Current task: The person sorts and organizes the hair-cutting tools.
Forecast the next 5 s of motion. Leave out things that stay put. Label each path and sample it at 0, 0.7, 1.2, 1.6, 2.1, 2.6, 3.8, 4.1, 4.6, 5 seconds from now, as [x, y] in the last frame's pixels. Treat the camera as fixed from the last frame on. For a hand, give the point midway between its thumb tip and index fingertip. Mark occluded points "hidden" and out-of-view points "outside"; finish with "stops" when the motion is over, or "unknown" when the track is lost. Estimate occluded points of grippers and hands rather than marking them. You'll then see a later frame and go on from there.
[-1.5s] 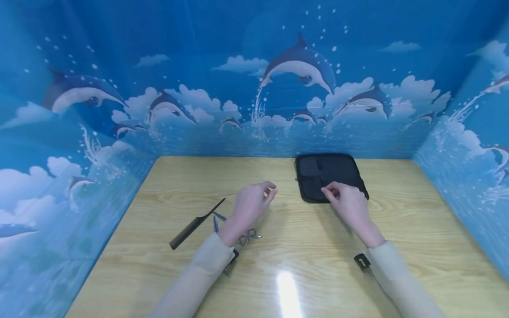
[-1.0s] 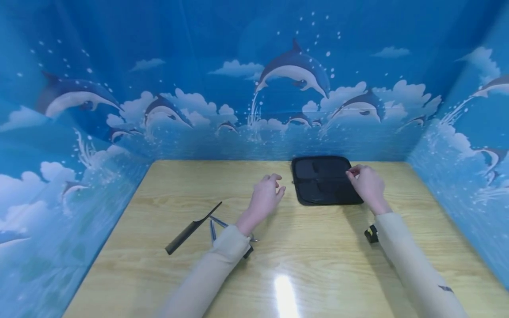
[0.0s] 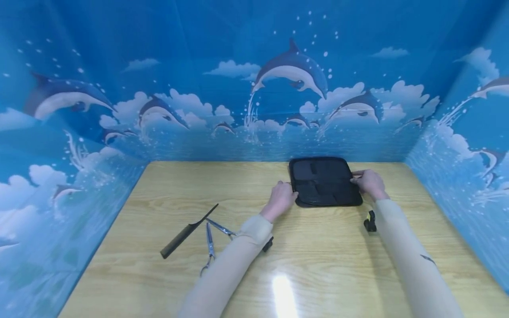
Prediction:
black zippered tool case: [324, 182] [324, 181] [324, 182] [324, 183] [323, 186] [321, 188] [314, 193] [314, 193] [312, 194] [310, 196]
left hand: [293, 195] [294, 185] [293, 187] [294, 189] [292, 190] [289, 190] [280, 195] [280, 196] [277, 198] [274, 200]
right hand: [352, 177] [351, 178] [352, 179] [352, 181] [351, 183] [349, 185] [344, 190] [343, 190] [341, 192] [340, 193]

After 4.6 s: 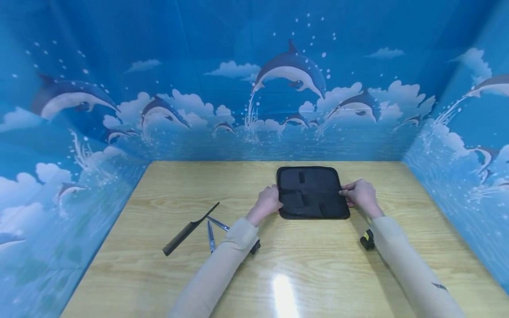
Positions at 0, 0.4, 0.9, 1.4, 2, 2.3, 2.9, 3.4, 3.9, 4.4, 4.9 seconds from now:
black zippered tool case: [312, 193] [309, 194] [307, 196] [306, 197] [301, 198] [299, 200] [294, 202] [292, 203] [287, 206] [285, 207] [283, 208]
left hand: [277, 197] [275, 199] [271, 202] [270, 202] [265, 202] [263, 205] [259, 211] [257, 213] [254, 215] [251, 216] [249, 217]
right hand: [340, 190] [339, 191] [335, 193] [335, 194] [330, 196] [328, 197] [323, 200] [322, 201] [318, 203] [316, 204] [314, 205]

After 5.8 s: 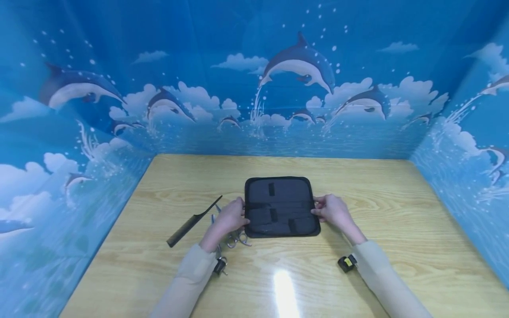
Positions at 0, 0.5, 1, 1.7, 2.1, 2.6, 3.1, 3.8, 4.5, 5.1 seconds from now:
black tail comb: [194, 220] [194, 220] [194, 220] [194, 220] [194, 220] [194, 220] [194, 220] [196, 219] [196, 218] [204, 210]
left hand: [246, 215] [244, 215] [241, 217] [240, 218] [238, 209] [210, 188] [201, 214] [201, 217] [201, 215] [209, 203]

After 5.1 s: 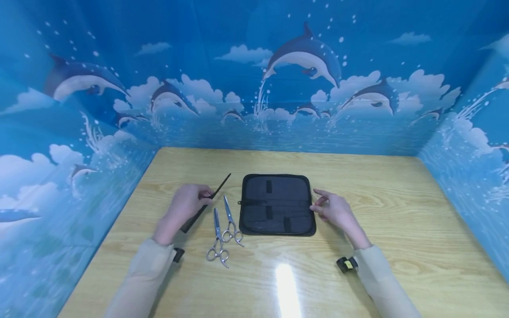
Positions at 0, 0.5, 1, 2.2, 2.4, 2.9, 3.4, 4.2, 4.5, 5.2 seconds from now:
black tail comb: [206, 204] [235, 196] [253, 186] [268, 191] [269, 191] [272, 186] [289, 175] [304, 183] [305, 187] [306, 190]
left hand: [212, 198] [238, 188] [250, 181] [266, 190] [267, 190] [264, 185] [247, 182] [242, 198] stops
right hand: [312, 198] [303, 194] [285, 201] [295, 191] [297, 190] [302, 187] [317, 179] [329, 182] [332, 185] [330, 189]

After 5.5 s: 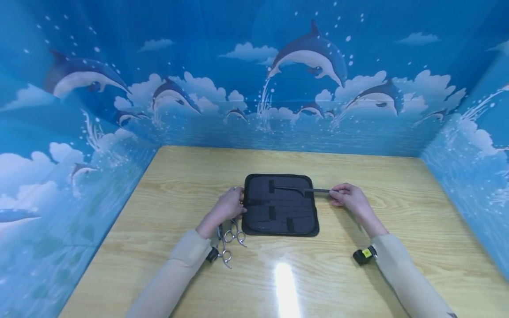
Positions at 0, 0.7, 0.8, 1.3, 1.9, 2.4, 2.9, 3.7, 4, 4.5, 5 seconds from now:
black tail comb: [306, 191] [298, 189] [297, 189] [296, 189] [290, 188] [286, 188] [284, 188] [282, 189] stops
right hand: [330, 191] [322, 188] [323, 188] [327, 189] [320, 188] [318, 188] [316, 189] [313, 190] [312, 190] stops

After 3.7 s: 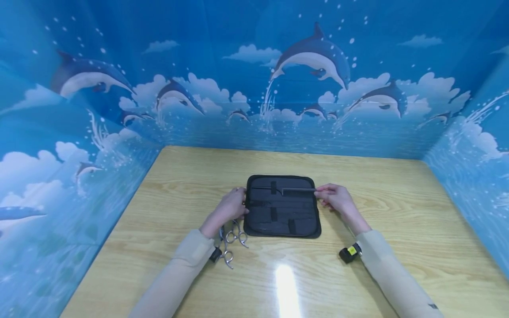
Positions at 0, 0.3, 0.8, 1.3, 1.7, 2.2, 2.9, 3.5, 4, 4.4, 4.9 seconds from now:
left hand: [246, 201] [246, 201] [246, 201] [246, 200] [246, 200] [246, 200] [246, 201] [246, 200] [246, 199] [243, 194] [230, 212]
right hand: [315, 192] [314, 191] [312, 191] [312, 194] [314, 193] [315, 193] [314, 191] [312, 192] [312, 193] [313, 196] [313, 202]

